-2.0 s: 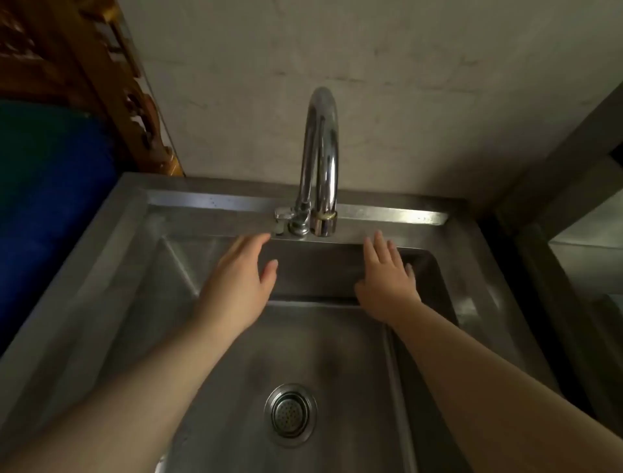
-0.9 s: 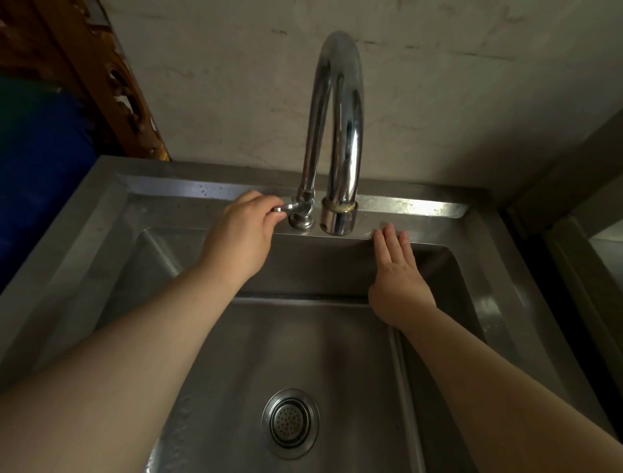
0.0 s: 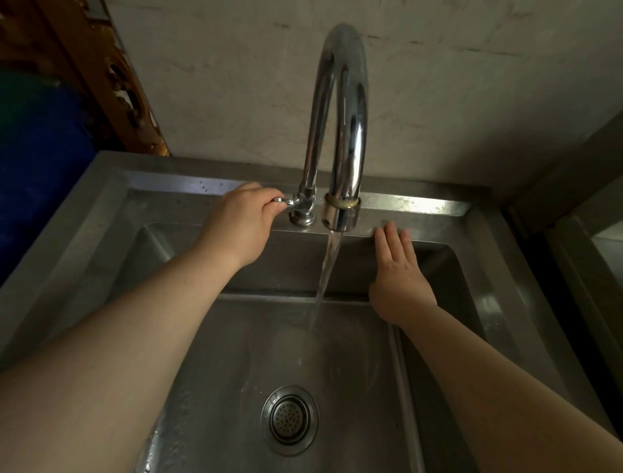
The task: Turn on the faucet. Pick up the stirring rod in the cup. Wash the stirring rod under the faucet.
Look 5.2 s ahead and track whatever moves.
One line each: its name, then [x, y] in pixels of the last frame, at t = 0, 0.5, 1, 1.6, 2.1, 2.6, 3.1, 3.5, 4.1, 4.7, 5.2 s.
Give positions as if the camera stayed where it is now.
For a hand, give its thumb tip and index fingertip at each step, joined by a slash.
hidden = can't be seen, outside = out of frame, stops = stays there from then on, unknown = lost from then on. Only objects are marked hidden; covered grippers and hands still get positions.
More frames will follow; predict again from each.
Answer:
left hand: [275, 196]/[282, 202] [277, 196]/[284, 198] [287, 222]/[270, 184] outside unknown
right hand: [384, 280]/[384, 221] [385, 279]/[384, 222] [379, 283]/[380, 223] outside unknown

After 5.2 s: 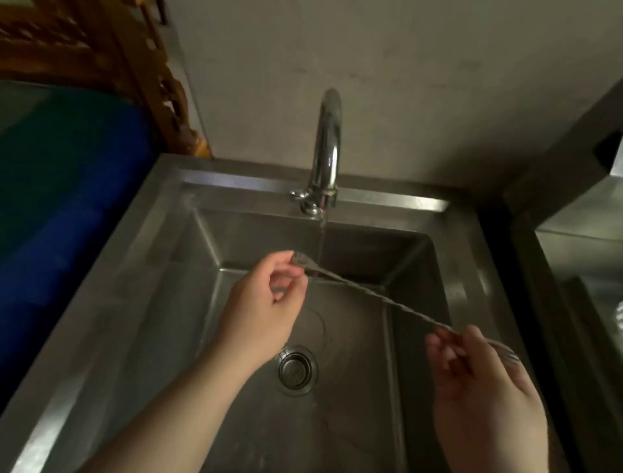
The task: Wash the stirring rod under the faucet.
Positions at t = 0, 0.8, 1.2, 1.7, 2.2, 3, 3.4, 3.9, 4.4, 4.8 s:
twisted metal stirring rod: [404, 308] [321, 310] [321, 286] [321, 279] [316, 272] [292, 262] [275, 269] [291, 290] [299, 316] [316, 346]
left hand: [305, 280]/[303, 258] [312, 223]/[324, 230] [332, 248]/[345, 228] [329, 242]/[339, 247] [309, 231]/[320, 230] [254, 235]/[267, 233] [235, 282]/[242, 276] [282, 317]/[284, 311] [279, 279]/[285, 284] [289, 303]/[280, 294]
right hand: [462, 327]/[460, 333] [325, 359]/[324, 358] [312, 305]/[303, 310] [315, 254]/[301, 276] [313, 253]/[304, 266] [322, 276]/[323, 290] [308, 249]/[310, 256] [307, 246]/[306, 252] [321, 357]/[324, 360] [321, 387]/[321, 394]

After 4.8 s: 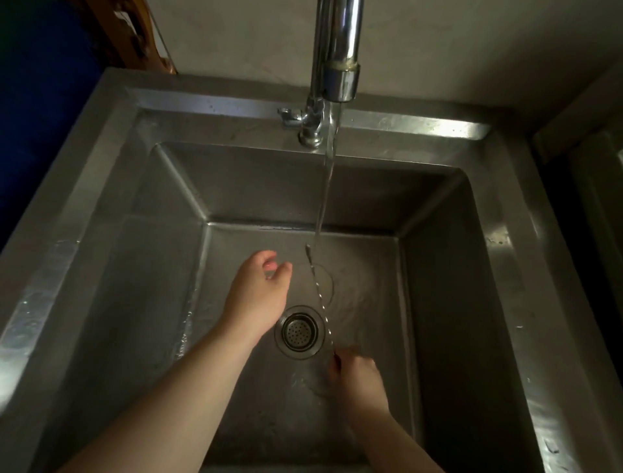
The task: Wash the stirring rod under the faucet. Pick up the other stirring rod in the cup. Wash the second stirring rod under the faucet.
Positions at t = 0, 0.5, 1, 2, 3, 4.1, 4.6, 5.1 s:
twisted metal stirring rod: [322, 307] [343, 322] [342, 321] hidden hidden hidden [343, 331] [343, 331]
twisted metal stirring rod: hidden hidden hidden hidden outside outside [417, 265] [434, 269]
left hand: [288, 260]/[277, 250] [266, 272]/[254, 251] [250, 280]/[237, 256] unknown
right hand: [329, 353]/[330, 360] [350, 358]/[346, 360] [338, 352]/[343, 355] outside unknown

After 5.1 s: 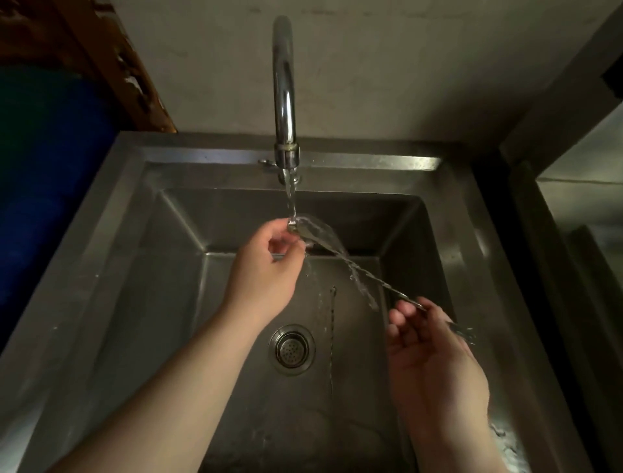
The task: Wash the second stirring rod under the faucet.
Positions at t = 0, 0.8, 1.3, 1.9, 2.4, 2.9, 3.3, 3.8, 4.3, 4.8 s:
twisted metal stirring rod: [380, 282] [301, 261] [302, 256] [267, 223] [277, 235] [276, 242] [286, 245] [305, 282] [301, 322] [318, 337]
left hand: [304, 239]/[302, 221] [299, 209]/[313, 187] [301, 217]/[311, 206] [242, 212]/[250, 208] [267, 230]/[265, 230] [286, 255]/[283, 247] [277, 248]/[278, 246] [302, 253]/[309, 266] [273, 194]/[268, 174] [265, 186]/[259, 149]
right hand: [427, 308]/[412, 298] [306, 281]/[304, 281] [295, 227]/[283, 247] [284, 225]/[295, 239] [290, 231]/[288, 232] [279, 210]/[276, 216] [316, 225]/[312, 221] [306, 313]/[304, 316] [307, 368]/[305, 379] [317, 371]/[312, 370]

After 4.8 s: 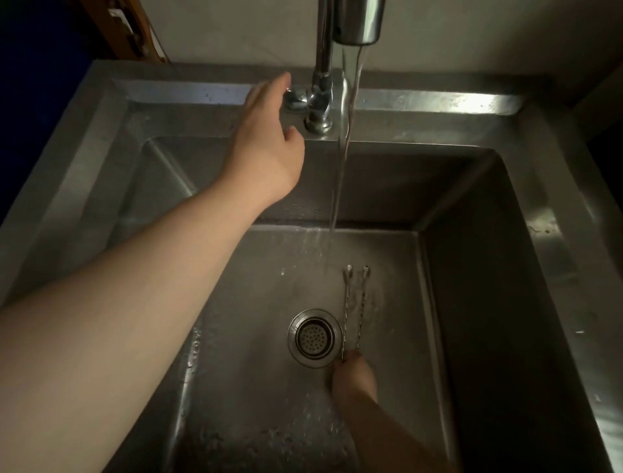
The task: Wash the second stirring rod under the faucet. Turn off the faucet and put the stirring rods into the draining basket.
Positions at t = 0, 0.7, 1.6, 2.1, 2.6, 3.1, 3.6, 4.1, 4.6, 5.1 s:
twisted metal stirring rod: [361, 322] [361, 322] [361, 322] [361, 322] [364, 324] [365, 322] [479, 289] hidden hidden outside
twisted metal stirring rod: [345, 324] [343, 315] [343, 317] [342, 319] [342, 320] [333, 314] [385, 266] hidden hidden outside
left hand: [288, 128]/[278, 72] [284, 132]/[285, 74] [276, 157]/[289, 108] [329, 266]/[327, 258] [346, 342]/[335, 344] [330, 339]/[327, 344] [380, 315]/[377, 327] unknown
right hand: [345, 364]/[338, 362] [351, 352]/[345, 351] [346, 352]/[344, 351] [370, 330]/[368, 339] [371, 336]/[369, 338] [367, 339]/[366, 342] [461, 328]/[459, 333] unknown

